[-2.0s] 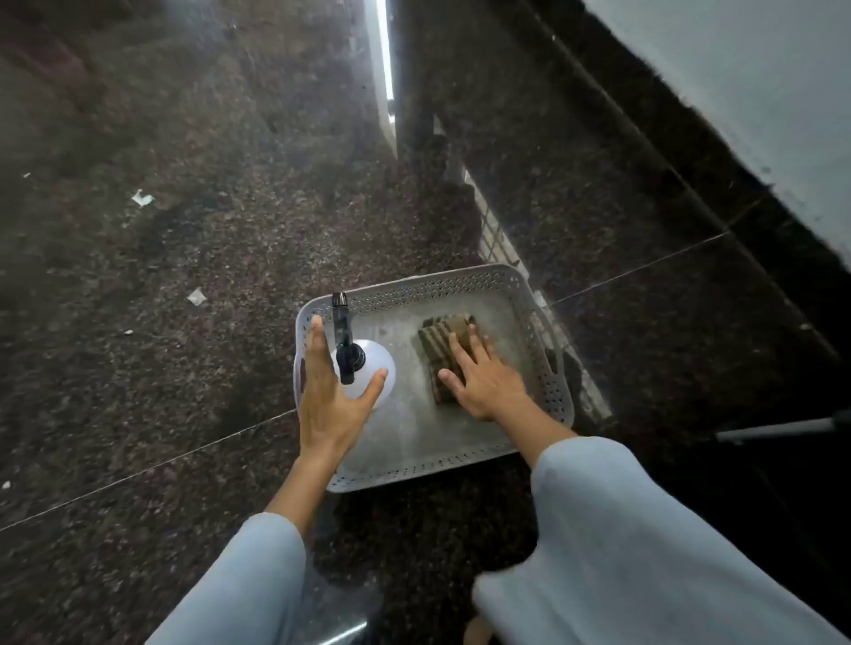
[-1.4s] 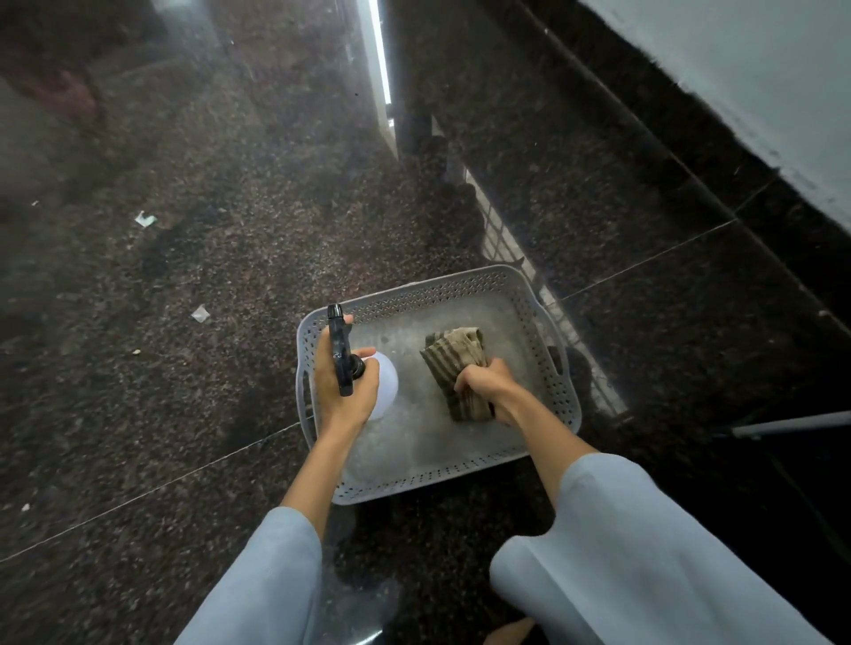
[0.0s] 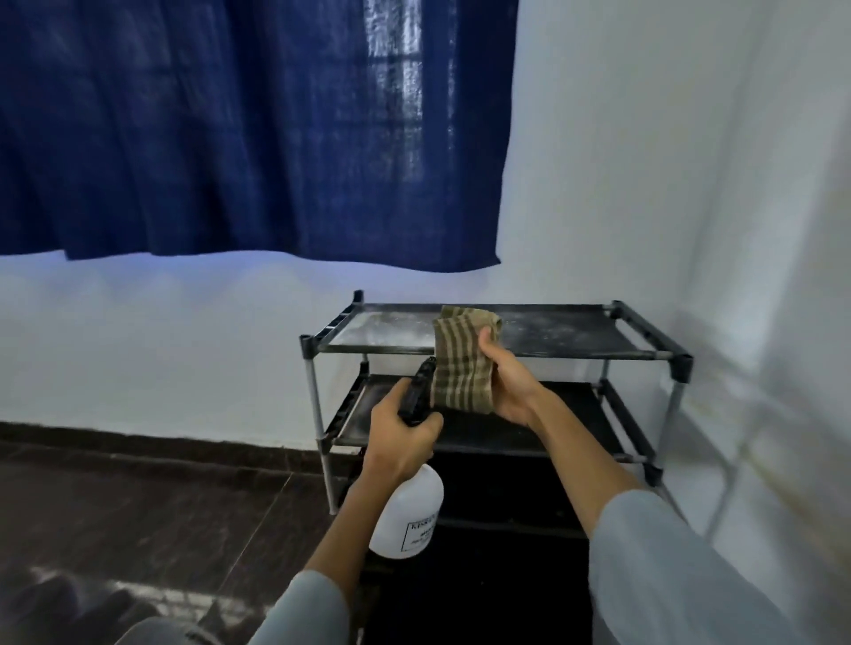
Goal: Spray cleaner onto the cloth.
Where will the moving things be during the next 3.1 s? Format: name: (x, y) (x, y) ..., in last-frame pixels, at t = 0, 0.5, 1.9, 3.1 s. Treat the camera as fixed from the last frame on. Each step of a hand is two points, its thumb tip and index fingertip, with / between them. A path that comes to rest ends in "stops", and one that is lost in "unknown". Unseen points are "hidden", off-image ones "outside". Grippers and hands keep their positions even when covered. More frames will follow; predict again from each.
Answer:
white spray bottle with black trigger: (408, 499) (437, 486) (442, 491) (425, 515)
olive striped cloth: (463, 359) (496, 366) (504, 365) (495, 368)
left hand: (431, 417)/(423, 395) (472, 407)/(466, 409) (476, 402)/(476, 422) (473, 432)/(458, 454)
right hand: (481, 327)/(450, 340) (513, 340)/(483, 349) (528, 344)/(493, 346) (524, 344)/(487, 348)

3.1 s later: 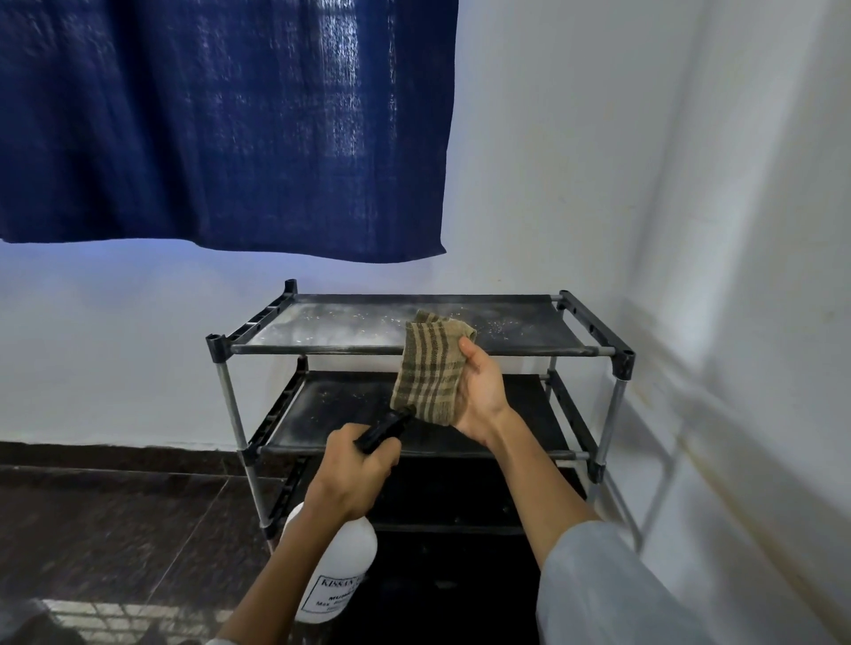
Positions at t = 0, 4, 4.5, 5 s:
olive striped cloth: (431, 368) (449, 389) (449, 381) (450, 373)
left hand: (398, 448)/(381, 473) (420, 446)/(410, 456) (422, 464)/(408, 481) (410, 439)/(400, 452)
right hand: (461, 342)/(423, 347) (483, 340)/(403, 330) unknown

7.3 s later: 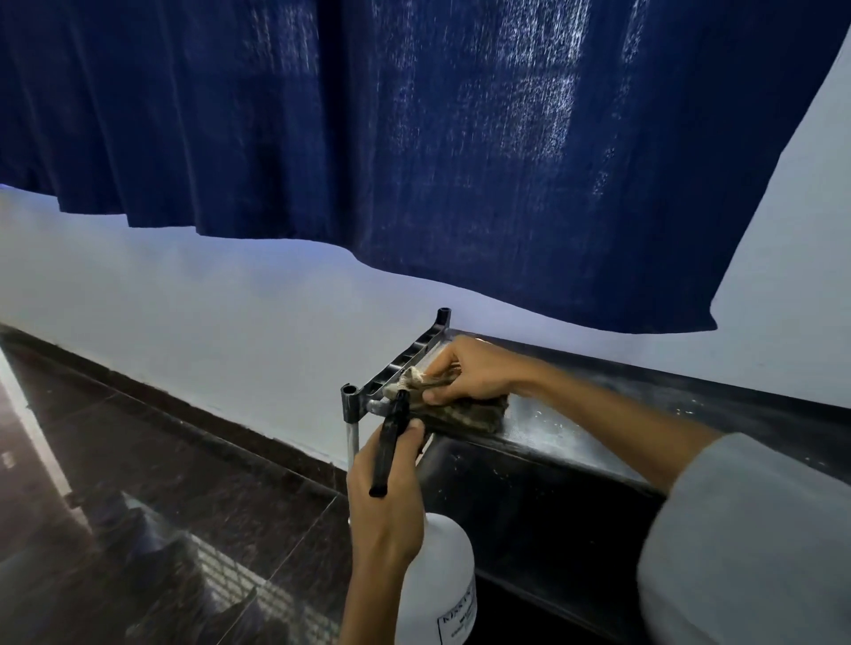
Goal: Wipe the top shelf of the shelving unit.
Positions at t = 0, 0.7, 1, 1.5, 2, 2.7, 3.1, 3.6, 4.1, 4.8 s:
white spray bottle with black trigger: (431, 561) (400, 527) (403, 527) (406, 526) (402, 527) (397, 542) (403, 535) (384, 540) (391, 527) (393, 518)
olive striped cloth: (452, 406) (457, 369) (460, 410) (467, 398) (460, 350) (500, 407) (536, 389) (504, 396) (536, 406) (482, 373)
left hand: (413, 417)/(429, 417) (414, 394)/(432, 395) (419, 388)/(431, 404) (418, 396)/(428, 420) (418, 399)/(423, 424) (421, 405)/(431, 425) (412, 393)/(428, 406) (403, 381)/(422, 401) (404, 376)/(422, 394) (410, 371)/(429, 388)
right hand: (423, 397)/(418, 386) (447, 367)/(446, 352) (435, 407)/(428, 394) (449, 386)/(441, 374) (459, 345)/(451, 341) (491, 403)/(479, 389) (526, 384)/(516, 366) (493, 392)/(483, 374) (529, 408)/(515, 391) (471, 364)/(461, 352)

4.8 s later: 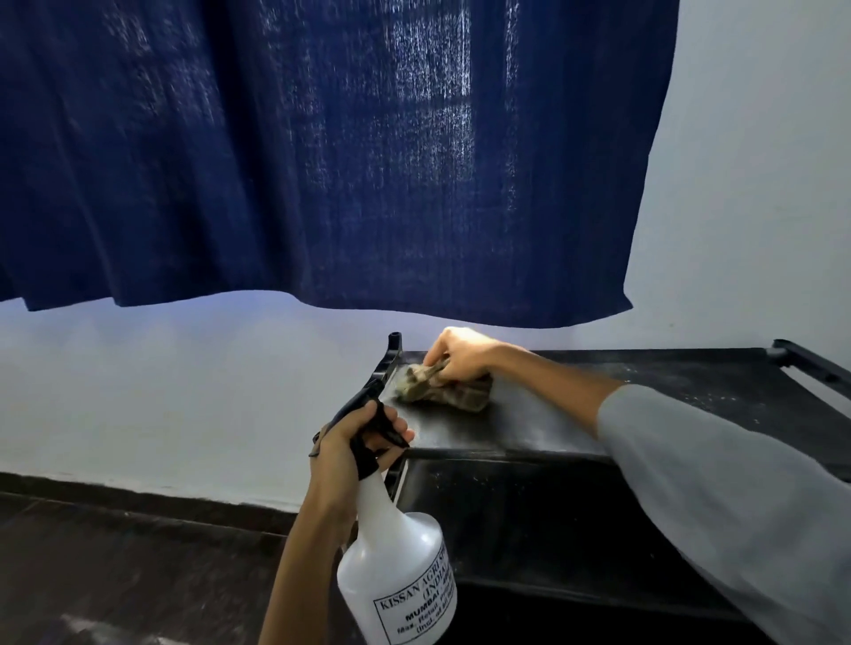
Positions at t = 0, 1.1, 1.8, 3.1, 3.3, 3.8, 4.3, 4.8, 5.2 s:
white spray bottle with black trigger: (392, 551) (392, 552) (399, 544) (387, 571) (408, 588) (591, 558) (575, 550) (578, 551) (585, 544)
olive striped cloth: (444, 387) (510, 379) (523, 383) (580, 361) (734, 378) (648, 403) (623, 400) (593, 402) (721, 371)
left hand: (379, 402)/(400, 414) (387, 405)/(404, 416) (389, 407)/(406, 417) (396, 410)/(411, 427) (435, 413)/(449, 438) (585, 386)/(607, 409) (563, 392)/(585, 411) (557, 395)/(583, 414) (565, 398)/(588, 415)
right hand: (432, 381)/(421, 371) (519, 377)/(504, 367) (533, 383)/(515, 375) (575, 350)/(580, 337) (727, 363)/(729, 348) (670, 390)/(665, 397) (644, 394)/(640, 396) (611, 388)/(605, 386) (749, 349)/(751, 348)

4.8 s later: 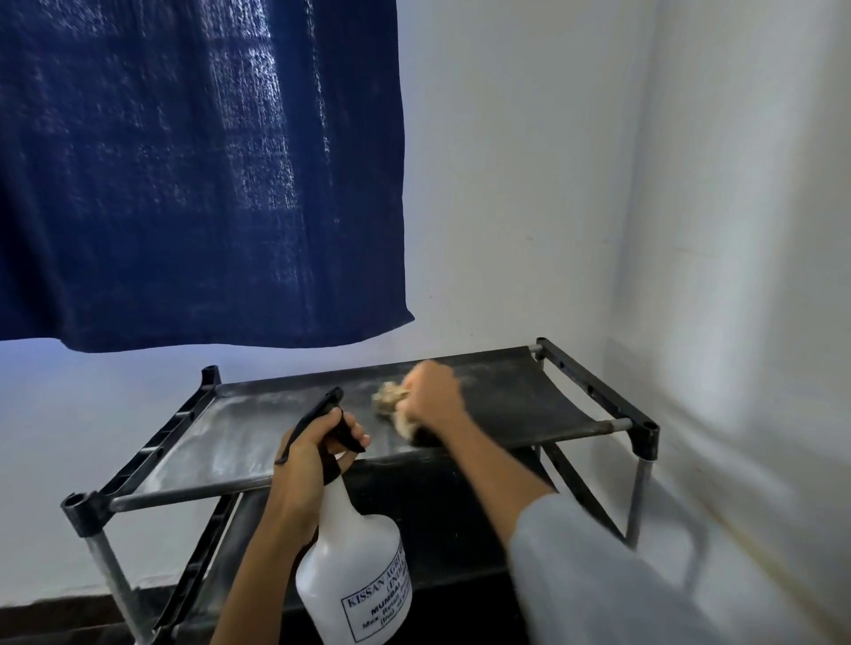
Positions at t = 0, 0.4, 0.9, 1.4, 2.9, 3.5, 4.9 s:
white spray bottle with black trigger: (351, 552) (357, 544) (354, 541) (360, 547) (307, 567) (336, 491) (102, 523)
olive striped cloth: (400, 410) (500, 369) (357, 402) (478, 397) (564, 374) (553, 376) (470, 384)
left hand: (339, 412)/(358, 425) (346, 413)/(363, 425) (333, 413)/(355, 425) (335, 413)/(355, 424) (376, 414)/(384, 434) (396, 369)/(401, 382) (159, 395)/(156, 416)
right hand: (413, 395)/(410, 394) (515, 349)/(519, 348) (372, 387)/(366, 384) (489, 376)/(491, 380) (569, 369)/(560, 352) (558, 368)/(547, 355) (473, 379)/(462, 360)

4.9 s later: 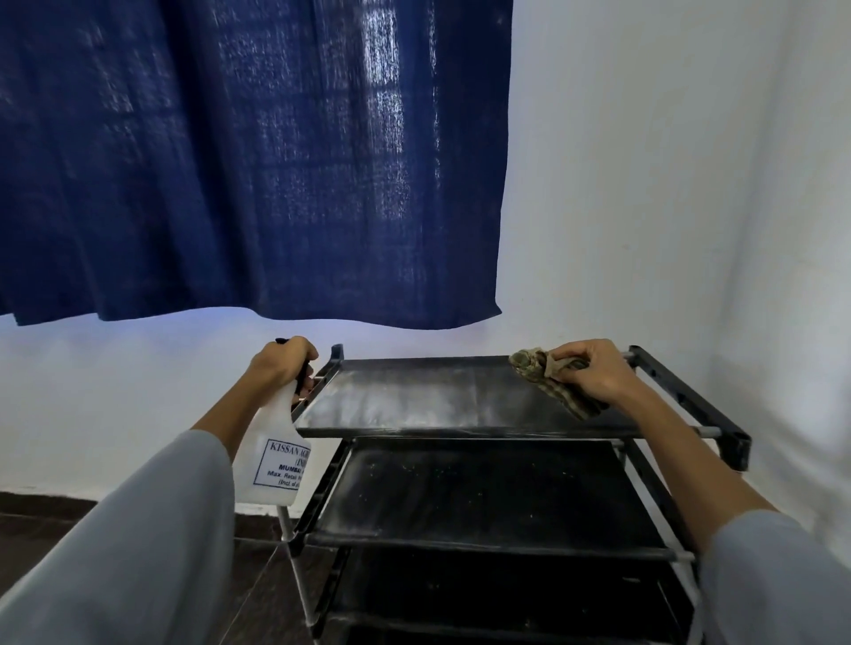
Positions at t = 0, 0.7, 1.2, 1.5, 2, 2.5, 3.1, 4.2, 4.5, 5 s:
white spray bottle with black trigger: (274, 439) (230, 501) (399, 487) (508, 479) (574, 442) (465, 480) (323, 514) stops
olive striped cloth: (552, 378) (553, 384) (617, 369) (681, 351) (701, 344) (636, 372) (484, 402) (418, 414) (579, 410) (464, 371)
left hand: (312, 357)/(308, 372) (289, 408)/(288, 422) (465, 400)/(468, 407) (580, 403)/(582, 410) (622, 361)/(626, 367) (481, 361)/(493, 370) (336, 400)/(347, 418) stops
right hand: (555, 373)/(546, 356) (554, 377)/(548, 358) (617, 362)/(612, 343) (687, 342)/(680, 324) (704, 333)/(699, 318) (638, 361)/(623, 350) (478, 407)/(466, 392) (411, 423)/(398, 412) (586, 424)/(572, 419) (473, 369)/(456, 358)

